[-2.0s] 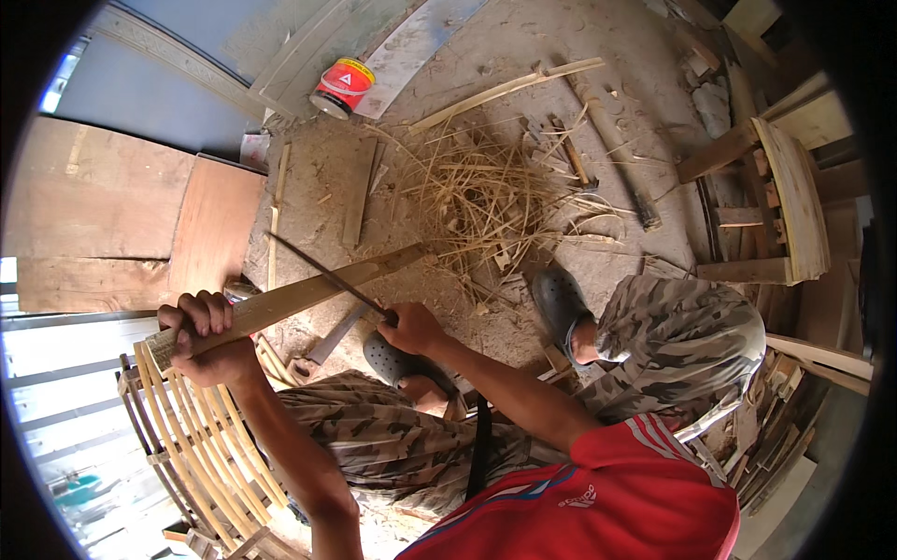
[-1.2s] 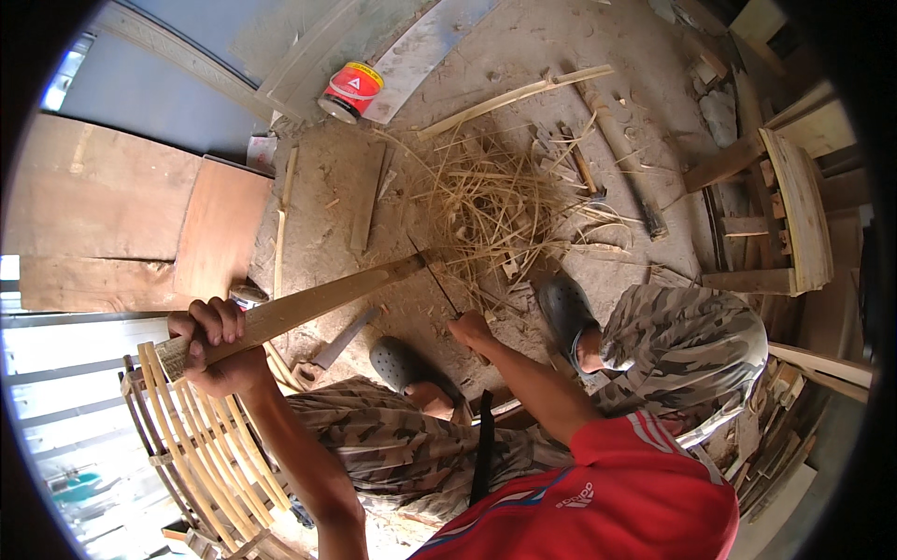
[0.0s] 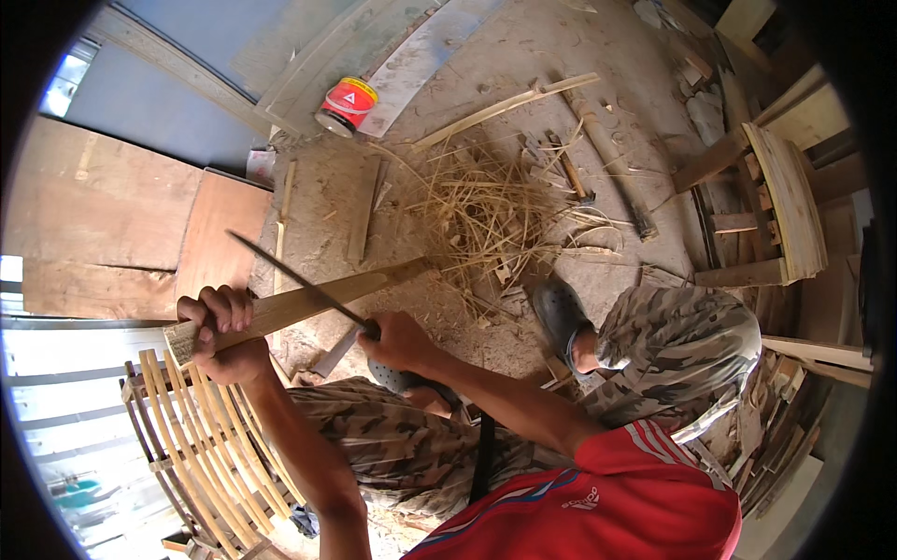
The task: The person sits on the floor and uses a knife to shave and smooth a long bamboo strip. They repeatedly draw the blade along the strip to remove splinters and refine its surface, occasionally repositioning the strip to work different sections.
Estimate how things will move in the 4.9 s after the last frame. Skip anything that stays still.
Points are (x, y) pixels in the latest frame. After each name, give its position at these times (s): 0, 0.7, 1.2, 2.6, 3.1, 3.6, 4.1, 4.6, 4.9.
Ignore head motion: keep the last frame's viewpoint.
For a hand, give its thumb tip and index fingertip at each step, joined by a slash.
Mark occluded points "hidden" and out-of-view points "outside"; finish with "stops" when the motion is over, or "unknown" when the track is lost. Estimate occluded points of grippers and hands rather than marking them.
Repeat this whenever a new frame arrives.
long dark-bladed knife: (308, 286) (393, 292) (408, 296) (441, 287) (451, 288) (404, 285) (419, 282) (423, 286) (356, 274)
left hand: (204, 331)/(207, 329) (213, 347)/(215, 344) (206, 339)/(208, 337) (205, 338)/(209, 339) (204, 329)/(210, 330) (160, 344)/(195, 298) (159, 365)/(204, 318) stops
right hand: (364, 335)/(377, 331) (409, 330)/(418, 335) (423, 331)/(436, 338) (446, 328)/(456, 340) (450, 322)/(460, 336) (416, 320)/(426, 316) (433, 328)/(442, 332) (430, 326)/(441, 332) (390, 327)/(402, 325)

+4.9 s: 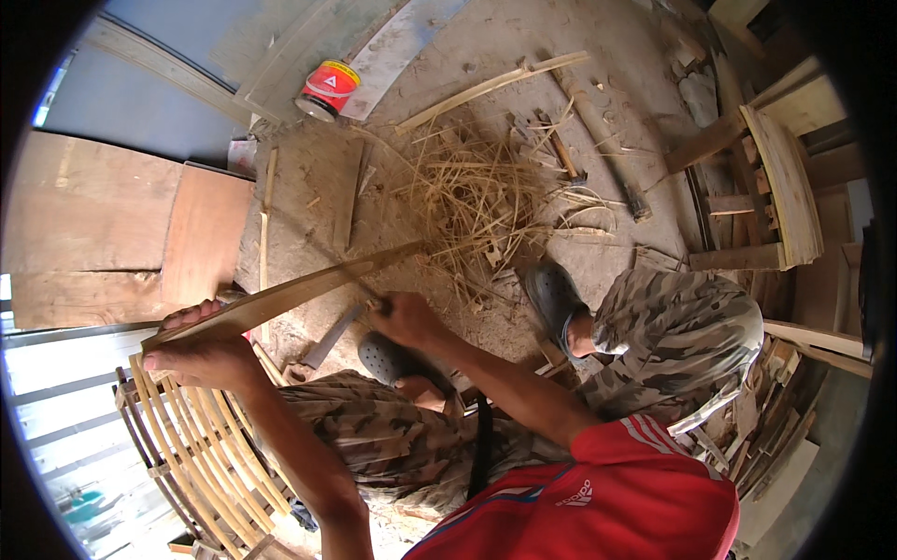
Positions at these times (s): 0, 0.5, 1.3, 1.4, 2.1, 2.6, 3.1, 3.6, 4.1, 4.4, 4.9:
long flat bamboo strip: (292, 294) (295, 293) (294, 290) (294, 290) (283, 292) (255, 316) (223, 325) (224, 326) (237, 313) (237, 313) (246, 326)
long dark-bladed knife: (339, 265) (398, 277) (383, 269) (420, 258) (448, 268) (375, 246) (276, 313) (373, 273) (425, 273) (345, 278) (334, 298)
left hand: (144, 376)/(181, 320) (145, 383)/(180, 324) (143, 376)/(185, 319) (142, 374)/(182, 317) (142, 356)/(181, 313) (140, 383)/(175, 329) (144, 379)/(183, 325) (152, 372)/(187, 330) (151, 364)/(176, 333) (149, 395)/(178, 332) (134, 390)/(161, 377)
right hand: (377, 318)/(389, 314) (403, 312)/(413, 317) (412, 305)/(422, 307) (431, 301)/(442, 305) (452, 305)/(465, 317) (417, 286)/(431, 288) (342, 368)/(367, 365) (410, 325)/(428, 328) (446, 315)/(459, 322) (396, 322)/(410, 321) (389, 336)/(400, 333)

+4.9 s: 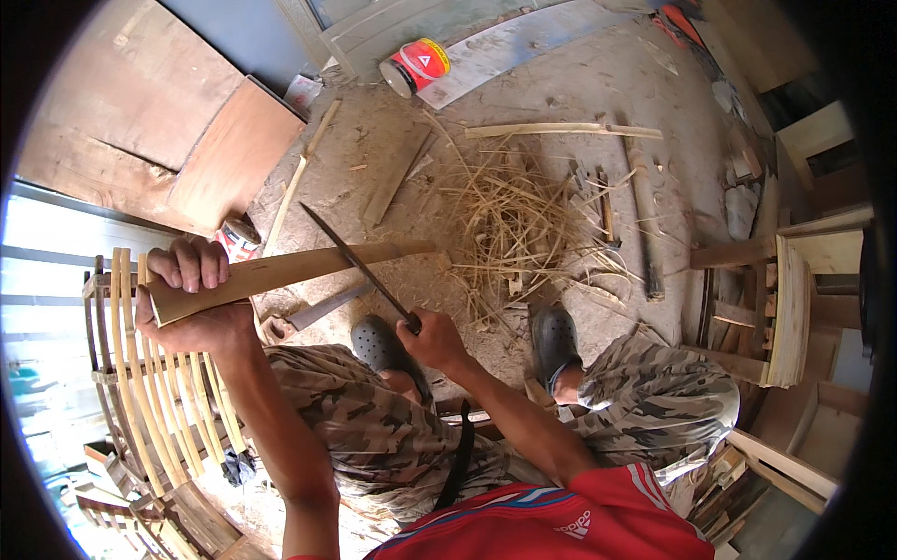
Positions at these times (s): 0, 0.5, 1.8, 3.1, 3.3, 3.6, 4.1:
long dark-bladed knife: (362, 267) (382, 263) (392, 261) (376, 264) (398, 260) (410, 265) (357, 269)
right hand: (404, 324)/(413, 325) (410, 315)/(419, 317) (420, 301)/(432, 308) (411, 313)/(421, 313) (411, 311)/(422, 316) (414, 310)/(424, 314) (403, 314)/(414, 316)

